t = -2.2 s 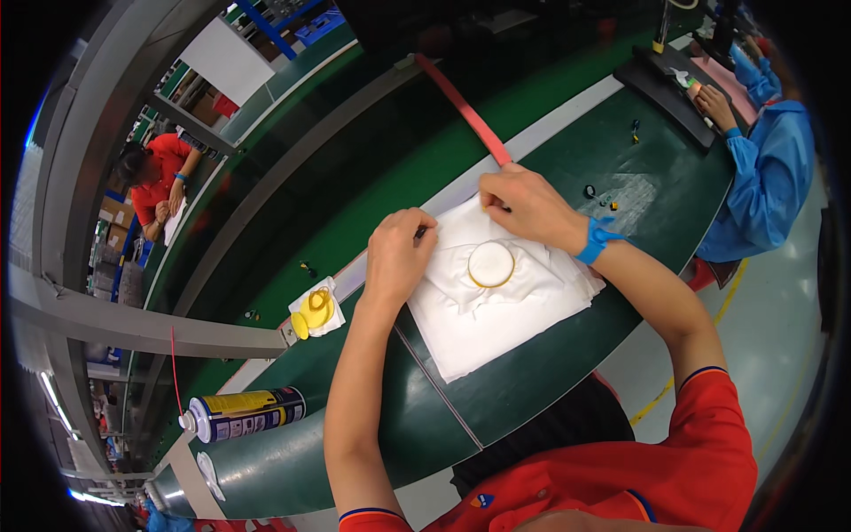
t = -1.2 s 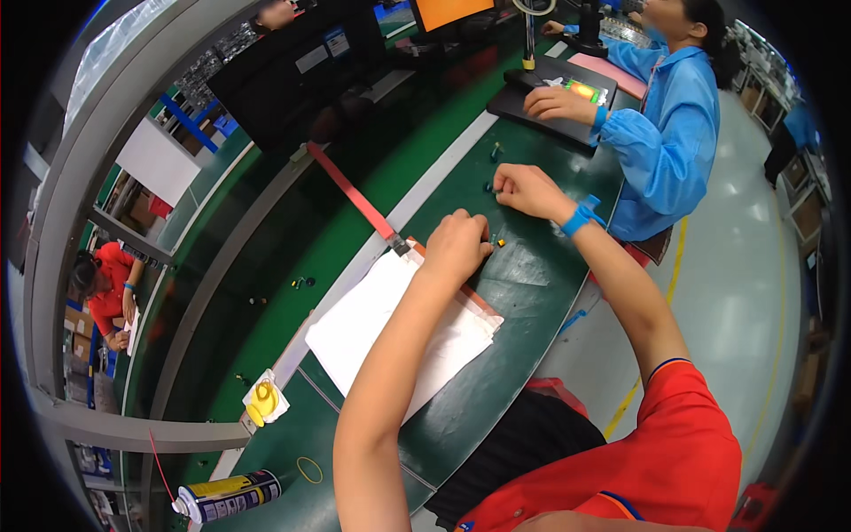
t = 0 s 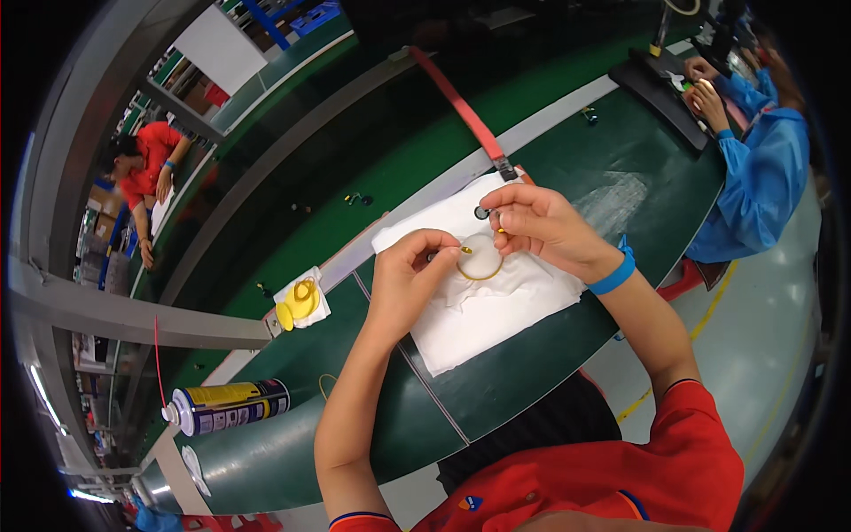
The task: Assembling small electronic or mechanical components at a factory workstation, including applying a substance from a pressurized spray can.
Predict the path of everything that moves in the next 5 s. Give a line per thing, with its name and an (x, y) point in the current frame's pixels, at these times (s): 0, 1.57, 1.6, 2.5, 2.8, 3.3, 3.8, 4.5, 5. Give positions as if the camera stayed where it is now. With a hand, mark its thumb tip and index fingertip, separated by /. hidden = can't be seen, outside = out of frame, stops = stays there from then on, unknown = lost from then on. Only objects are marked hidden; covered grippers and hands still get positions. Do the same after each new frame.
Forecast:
small black wired component with yellow connector: (489, 219) (485, 253) (480, 255) (466, 251) (465, 251) (470, 242) (472, 235) (459, 192) (452, 204)
small black wired component with yellow connector: (463, 249) hidden hidden hidden hidden hidden hidden (404, 213) (397, 220)
left hand: (453, 252)/(452, 248) (483, 251)/(476, 245) (484, 251)/(477, 245) (475, 246)/(466, 244) (472, 249)/(465, 243) (474, 252)/(467, 247) (468, 252)/(463, 245) (426, 213)/(421, 208) (423, 220)/(419, 217)
right hand: (499, 218)/(481, 208) (511, 251)/(512, 247) (510, 252)/(511, 248) (505, 247)/(501, 243) (503, 249)/(498, 246) (506, 241)/(492, 225) (502, 241)/(491, 220) (492, 191)/(487, 172) (490, 197)/(475, 193)

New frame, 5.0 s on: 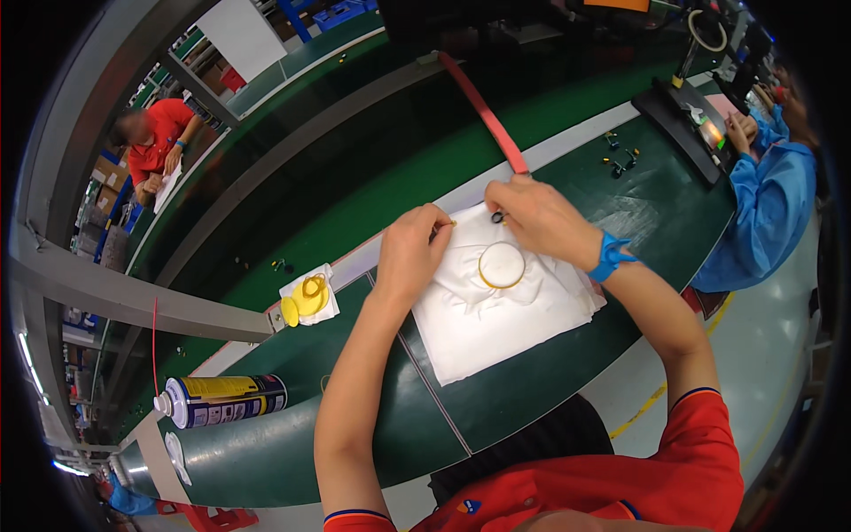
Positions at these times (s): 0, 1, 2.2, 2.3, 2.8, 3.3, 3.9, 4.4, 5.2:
small black wired component with yellow connector: (499, 217) (329, 255) stops
small black wired component with yellow connector: (445, 226) (276, 273) stops
small black wired component with yellow connector: (613, 166) (613, 166) (608, 187) (607, 189) (480, 258) (472, 257) hidden hidden (460, 231)
small black wired component with yellow connector: (632, 157) (633, 166) (652, 183) (650, 185) (612, 222) (517, 248) (492, 272) (486, 284) (505, 223)
left hand: (444, 227)/(440, 223) (593, 181)/(590, 163) (595, 185)/(585, 177) (604, 182)/(593, 179) (469, 240)/(465, 253) (487, 263)/(485, 255) (494, 261)/(490, 254) (501, 263)/(495, 256) (466, 237)/(463, 235)
right hand: (513, 211)/(500, 205) (625, 172)/(629, 162) (636, 176)/(640, 176) (634, 175)/(637, 173) (578, 210)/(570, 196) (523, 247)/(512, 218) (517, 257)/(496, 235) (521, 267)/(496, 233) (525, 212)/(511, 185)

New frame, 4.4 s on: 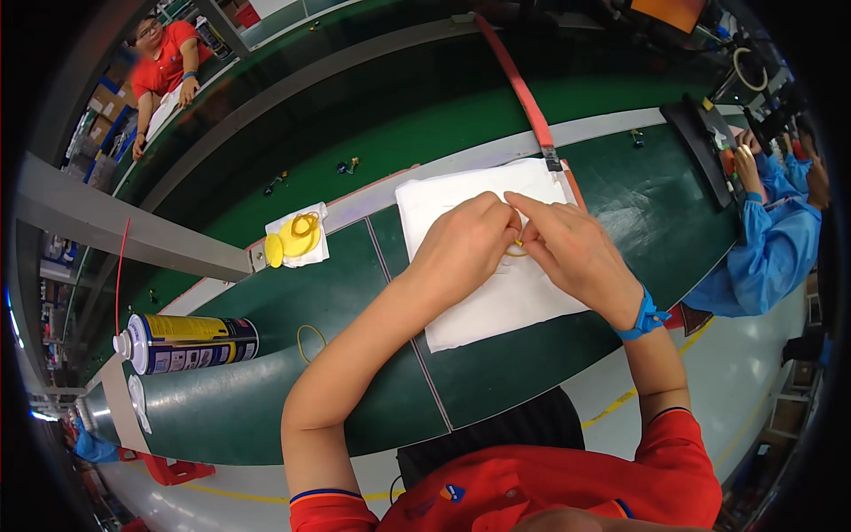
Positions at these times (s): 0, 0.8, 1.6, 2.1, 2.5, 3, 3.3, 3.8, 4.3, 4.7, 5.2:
small black wired component with yellow connector: (637, 137) (637, 137) (637, 137) (627, 135) (598, 158) (551, 163) (520, 202) (527, 224) (515, 222) hidden hidden
small black wired component with yellow connector: hidden (469, 192) (379, 161) (336, 150) stops
small black wired component with yellow connector: (519, 241) (543, 179) (287, 193) stops
small black wired component with yellow connector: hidden hidden hidden hidden (682, 157) (659, 168) (645, 175) (622, 186) (578, 194) (534, 209) (527, 232)
left hand: (509, 231)/(504, 223) (476, 198)/(473, 196) (373, 143)/(384, 128) (506, 140)/(509, 114) (584, 172)/(575, 172) (514, 171)/(513, 180) (487, 203)/(495, 196) (505, 230)/(506, 220) (502, 227)/(503, 218) (504, 225)/(506, 216) (502, 235)/(500, 225)
right hand: (530, 239)/(511, 198) (541, 185)/(532, 153) (464, 124)/(456, 94) (619, 137)/(624, 137) (578, 175)/(575, 157) (643, 140)/(648, 126) (641, 156)/(641, 153) (624, 189)/(621, 170) (577, 203)/(574, 176) (522, 222)/(519, 200) (516, 236)/(526, 225)

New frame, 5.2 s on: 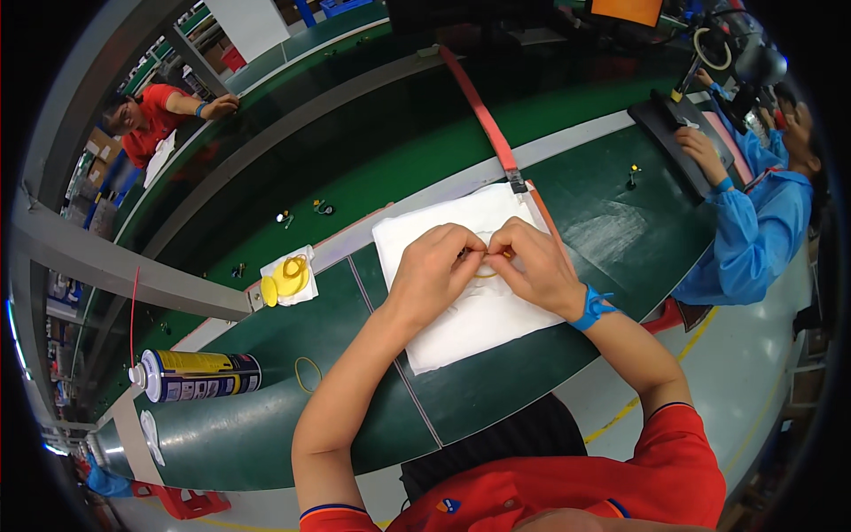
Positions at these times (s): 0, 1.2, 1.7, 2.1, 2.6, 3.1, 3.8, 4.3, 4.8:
small black wired component with yellow connector: hidden hidden (440, 221) (426, 203) (403, 175) stops
small black wired component with yellow connector: (489, 255) hidden (501, 205) (498, 212) (436, 150) stops
small black wired component with yellow connector: (634, 176) (634, 176) (634, 176) (634, 176) (634, 176) (627, 171) (480, 234) stops
small black wired component with yellow connector: hidden hidden hidden hidden hidden hidden hidden (559, 191) (541, 190)
left hand: (476, 259)/(473, 251) (481, 254)/(477, 247) (451, 229)/(450, 221) (415, 243)/(414, 238) (344, 179)/(345, 171) (547, 288)/(539, 281) (478, 254)/(480, 237) (471, 245)/(468, 236) (485, 241)/(481, 236)
right hand: (490, 259)/(497, 248) (504, 242)/(494, 224) (518, 206)/(505, 183) (522, 205)/(504, 186) (439, 140)/(441, 129) (625, 172)/(629, 170) (502, 264)/(499, 258) (491, 271)/(488, 223) (552, 190)/(556, 184)

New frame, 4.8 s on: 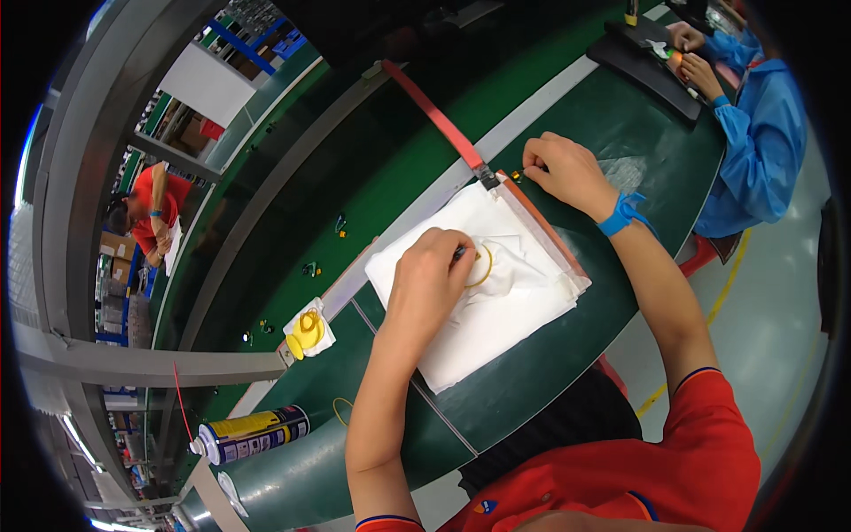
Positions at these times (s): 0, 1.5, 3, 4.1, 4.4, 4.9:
small black wired component with yellow connector: (460, 251) (447, 277) hidden (271, 279) stops
small black wired component with yellow connector: (519, 174) (483, 260) (384, 201) stops
small black wired component with yellow connector: hidden (585, 142) hidden (465, 263) hidden hidden
left hand: (468, 251)/(464, 246) (458, 267)/(458, 262) (340, 204)/(338, 189) (463, 287)/(435, 244) (479, 284)/(453, 247) (474, 282)/(450, 247)
right hand: (532, 169)/(534, 161) (486, 262)/(489, 257) (514, 129)/(504, 107) (477, 256)/(478, 249) (475, 247)/(472, 241) (467, 269)/(463, 261)

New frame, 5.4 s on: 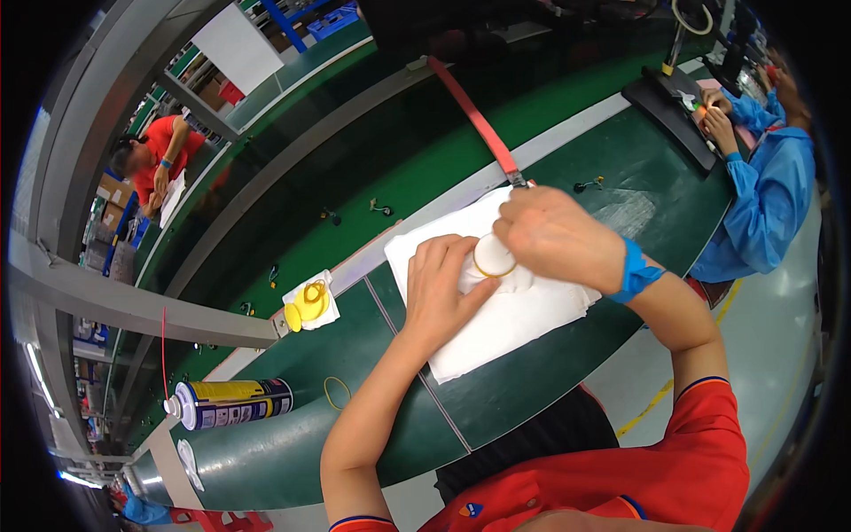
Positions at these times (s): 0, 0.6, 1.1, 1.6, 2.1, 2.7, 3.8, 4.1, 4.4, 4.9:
small black wired component with yellow connector: (588, 185) (588, 185) (547, 213) (504, 240) (481, 251) (512, 216) (408, 173) stops
small black wired component with yellow connector: hidden hidden hidden (600, 149) (600, 149) (600, 149) (594, 158) (587, 165) (512, 224) (484, 250)
left hand: (491, 284)/(474, 243) (494, 285)/(478, 245) (490, 284)/(474, 238) (490, 284)/(474, 241) (490, 282)/(475, 241) (490, 283)/(475, 243) (400, 227)/(384, 210) (382, 218)/(361, 198) (503, 282)/(484, 235) (504, 277)/(484, 237)
right hand: (516, 238)/(517, 232) (469, 174)/(465, 168) (587, 177)/(579, 155) (516, 235)/(511, 228) (496, 244)/(500, 241) (523, 211)/(525, 207) (603, 159)/(599, 153) (589, 156)/(586, 163) (526, 219)/(522, 210) (507, 251)/(501, 245)

